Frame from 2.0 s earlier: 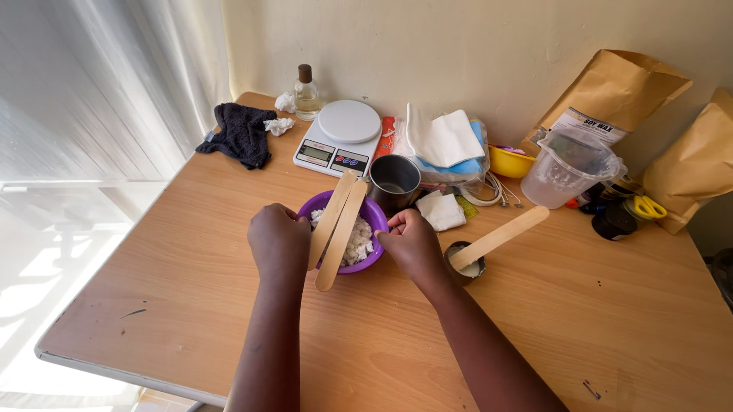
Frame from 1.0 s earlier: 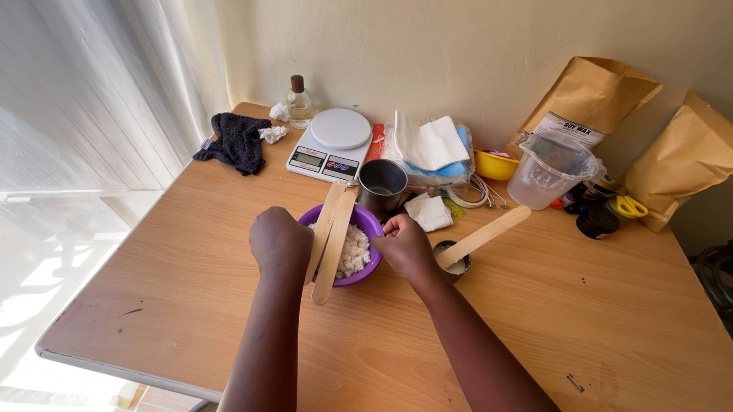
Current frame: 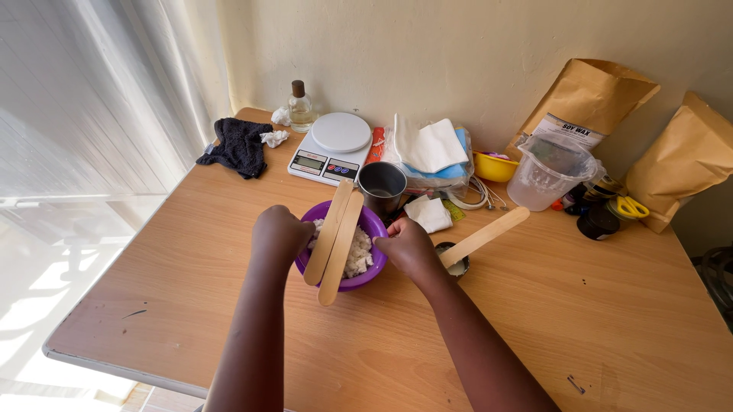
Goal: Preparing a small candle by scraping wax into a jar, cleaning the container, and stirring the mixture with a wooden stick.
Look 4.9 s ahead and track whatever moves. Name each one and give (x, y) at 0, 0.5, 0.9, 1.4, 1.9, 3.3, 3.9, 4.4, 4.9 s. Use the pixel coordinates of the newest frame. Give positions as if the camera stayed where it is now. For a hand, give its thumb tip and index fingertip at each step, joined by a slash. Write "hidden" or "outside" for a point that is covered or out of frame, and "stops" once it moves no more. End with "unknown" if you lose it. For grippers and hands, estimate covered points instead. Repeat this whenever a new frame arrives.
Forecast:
purple bowl of wax flakes: (341, 244) (323, 208) (266, 199) (276, 209) (276, 209) (275, 210) (315, 224) (350, 253) (342, 259)
clean purple bowl: (341, 265) (341, 257) (337, 254) (348, 253) (370, 243) (364, 230) (424, 205) (431, 214) (404, 228)
wooden stick: (329, 231) (305, 202) (250, 197) (260, 207) (260, 207) (260, 207) (287, 214) (330, 236) (327, 239)
wooden stick: (341, 248) (323, 215) (270, 202) (279, 212) (279, 212) (277, 213) (294, 225) (339, 247) (336, 252)
left hand: (301, 227)/(294, 233) (282, 211)/(281, 214) (229, 219)/(229, 220) (231, 217)/(222, 232) (317, 251)/(322, 269) (254, 228)/(249, 232) (277, 231)/(279, 232) (310, 249)/(301, 250) (308, 260)/(301, 262)
right hand: (373, 238)/(386, 241) (384, 236)/(390, 242) (374, 252)/(385, 247) (385, 250)/(393, 253) (398, 244)/(404, 241) (403, 236)/(400, 227) (461, 213)/(458, 202) (465, 222)/(462, 213) (441, 233)/(438, 225)

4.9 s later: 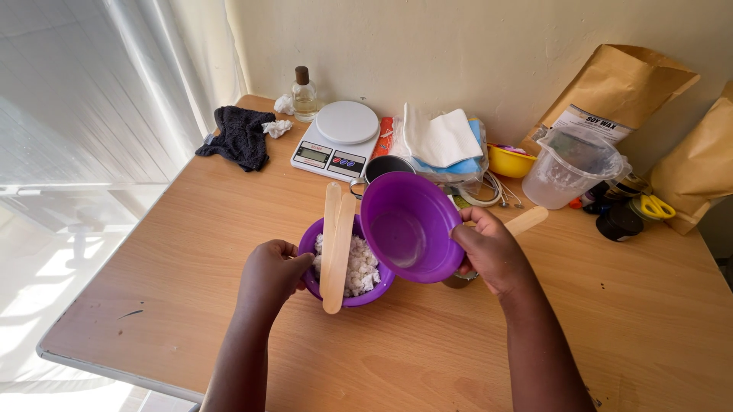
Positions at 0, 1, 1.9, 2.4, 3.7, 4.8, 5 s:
purple bowl of wax flakes: (346, 260) (287, 225) (208, 175) (231, 214) (272, 190) stops
clean purple bowl: (412, 228) (329, 184) (319, 252) (244, 268) hidden hidden hidden
small dark candle jar: (458, 277) (458, 277) (458, 277) (458, 277) (458, 277) (460, 264) (462, 262)
wooden stick with waxy tip: (520, 224) (520, 224) (520, 224) (520, 224) (520, 224) (499, 237) (501, 236)
wooden stick: (330, 239) (260, 180) (183, 168) (214, 203) (265, 175) stops
wooden stick: (340, 253) (336, 244) (207, 160) (237, 201) (284, 180) stops
left hand: (310, 261)/(303, 263) (265, 236)/(264, 236) (185, 208)/(173, 206) (196, 233)/(186, 234) (237, 193)/(250, 214) (288, 281)/(288, 281) (288, 281)/(287, 281)
right hand: (452, 234)/(449, 225) (382, 191)/(383, 184) (368, 242)/(366, 236) (264, 278)/(279, 280) (384, 301)/(382, 310) (453, 287)/(501, 248) (449, 280)/(500, 241)

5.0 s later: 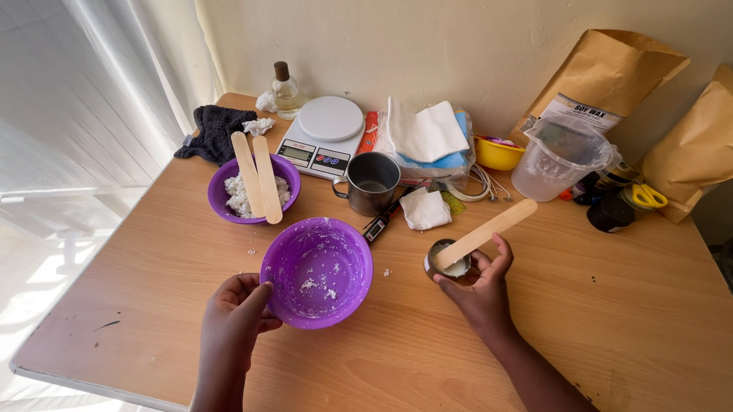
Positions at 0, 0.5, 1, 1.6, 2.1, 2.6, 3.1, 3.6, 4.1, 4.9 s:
purple bowl with wax residue: (316, 274) (362, 280) (484, 285) (492, 258) stops
small dark candle jar: (448, 261) (527, 234) (527, 238) (528, 226) stops
wooden stick with waxy tip: (486, 233) (576, 218) (575, 221) (571, 212) stops
white tissue wad: (266, 102) (266, 102) (266, 102) (266, 102) (266, 102) (265, 90) (263, 74) (390, 226) (402, 268) (396, 265)
left hand: (268, 286)/(268, 286) (315, 285)/(312, 284) (442, 283)/(436, 278) (366, 229)/(369, 233) (197, 195)/(216, 204) (204, 189)/(217, 215) (203, 184)/(223, 206) (397, 246)/(385, 203) (403, 266)/(393, 255) (395, 261)/(392, 248)
right hand: (437, 279)/(489, 237) (516, 247)/(577, 223) (523, 260)/(586, 231) (566, 229)/(598, 210) (272, 99)/(274, 106) (277, 108)/(273, 113) (275, 67)/(271, 56) (412, 230)/(412, 222) (408, 283)/(413, 238) (408, 266)/(407, 246)

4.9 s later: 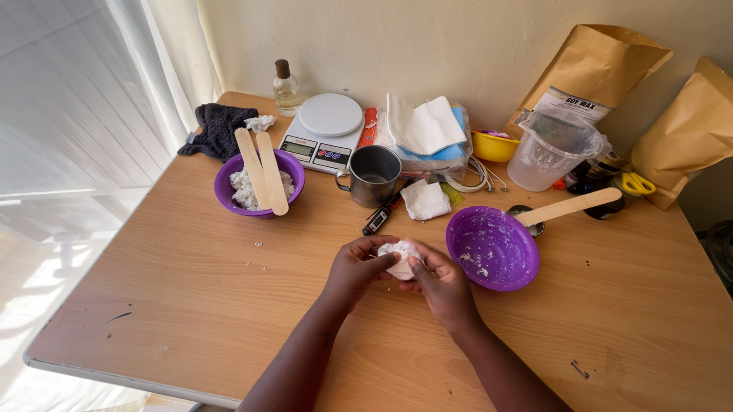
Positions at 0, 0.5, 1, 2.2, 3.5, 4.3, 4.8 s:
white tissue wad: (400, 259) (402, 265) (332, 117) (289, 114) stops
crumpled white tissue: (260, 122) (260, 122) (260, 122) (373, 133) (392, 252) (398, 273) (356, 253)
black digital thermometer: (377, 220) (377, 220) (377, 220) (377, 220) (382, 211) (392, 221) (392, 221)
left hand: (399, 255)/(395, 243) (401, 262)/(400, 255) (231, 159)/(240, 154) (237, 186)/(234, 178) (376, 226)/(368, 220) (363, 217)/(363, 220) (223, 201)/(252, 222)
right hand: (412, 259)/(410, 240) (405, 266)/(404, 253) (334, 117)/(335, 103) (371, 144)/(383, 125) (403, 262)/(389, 253) (406, 293)/(397, 264) (361, 263)/(353, 250)

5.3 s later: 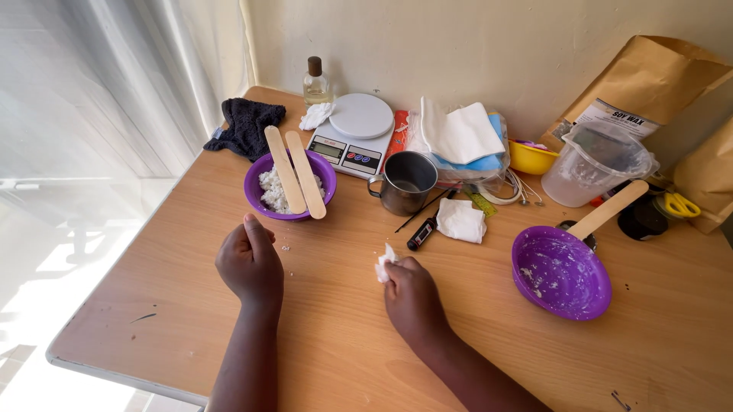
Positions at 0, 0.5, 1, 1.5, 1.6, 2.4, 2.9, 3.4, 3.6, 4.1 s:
crumpled white tissue: (385, 264) (358, 235) (345, 244) (383, 275) (366, 271) (276, 235) (284, 275) (317, 265) stops
left hand: (246, 217)/(273, 240) (227, 221)/(257, 240) (223, 221)/(254, 241) (194, 225)/(236, 241) (193, 228)/(234, 241) (198, 227)/(233, 235) (201, 228)/(236, 238) (204, 227)/(239, 237) (204, 228)/(239, 238) (244, 236)/(189, 226)
right hand: (392, 283)/(385, 266) (365, 250)/(357, 238) (366, 248)/(348, 250) (383, 297)/(379, 274) (361, 292)/(361, 270) (285, 239)/(271, 239) (307, 263)/(285, 279) (356, 251)/(328, 264) (371, 247)/(363, 239) (523, 303)/(533, 261)

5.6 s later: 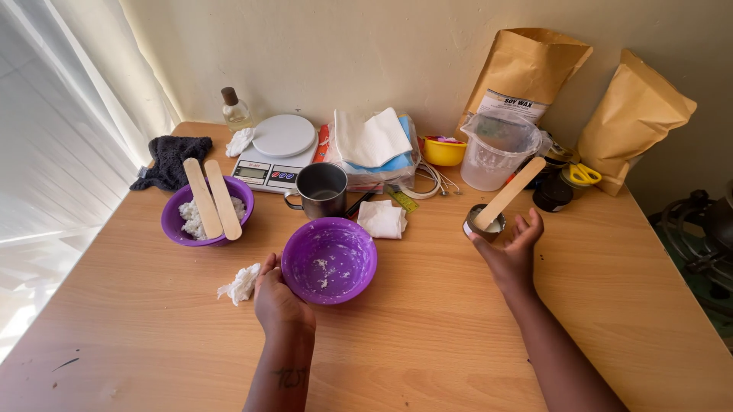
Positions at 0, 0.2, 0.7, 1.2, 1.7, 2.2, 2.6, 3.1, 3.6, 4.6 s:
small dark candle jar: (484, 224) (482, 226) (430, 294) stops
wooden stick with waxy tip: (510, 193) (505, 197) (427, 252) (429, 253) (438, 250) (441, 252) (448, 250) (448, 225) (446, 231) (447, 232)
left hand: (278, 271)/(271, 257) (269, 282)/(237, 274) (435, 318)/(427, 279) (433, 322)/(424, 264) (436, 325)/(424, 268) stops
right hand: (473, 239)/(536, 212) (466, 234)/(518, 205) (419, 316)/(460, 246) (434, 228)/(415, 230) (432, 233)/(430, 223) (441, 230)/(436, 226) (461, 224)/(448, 228) (452, 189)/(434, 211) (449, 193)/(439, 218) (454, 191)/(446, 219)

